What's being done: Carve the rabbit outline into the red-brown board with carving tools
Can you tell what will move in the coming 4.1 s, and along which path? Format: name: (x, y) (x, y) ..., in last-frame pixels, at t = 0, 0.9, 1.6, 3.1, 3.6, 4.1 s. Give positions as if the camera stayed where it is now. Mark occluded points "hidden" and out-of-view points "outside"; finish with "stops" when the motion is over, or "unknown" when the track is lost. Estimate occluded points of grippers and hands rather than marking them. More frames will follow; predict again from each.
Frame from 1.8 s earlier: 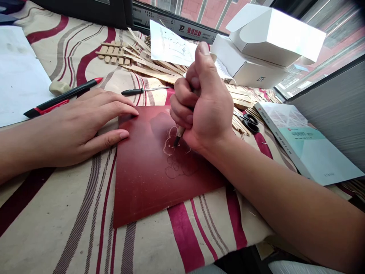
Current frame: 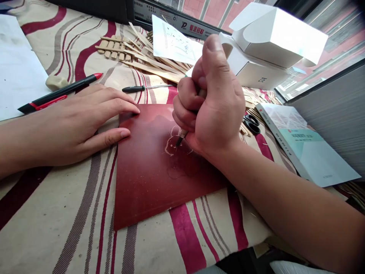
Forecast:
wooden-handled carving tool: (201, 96) (207, 97) (209, 95) (208, 97) (206, 99) (203, 102)

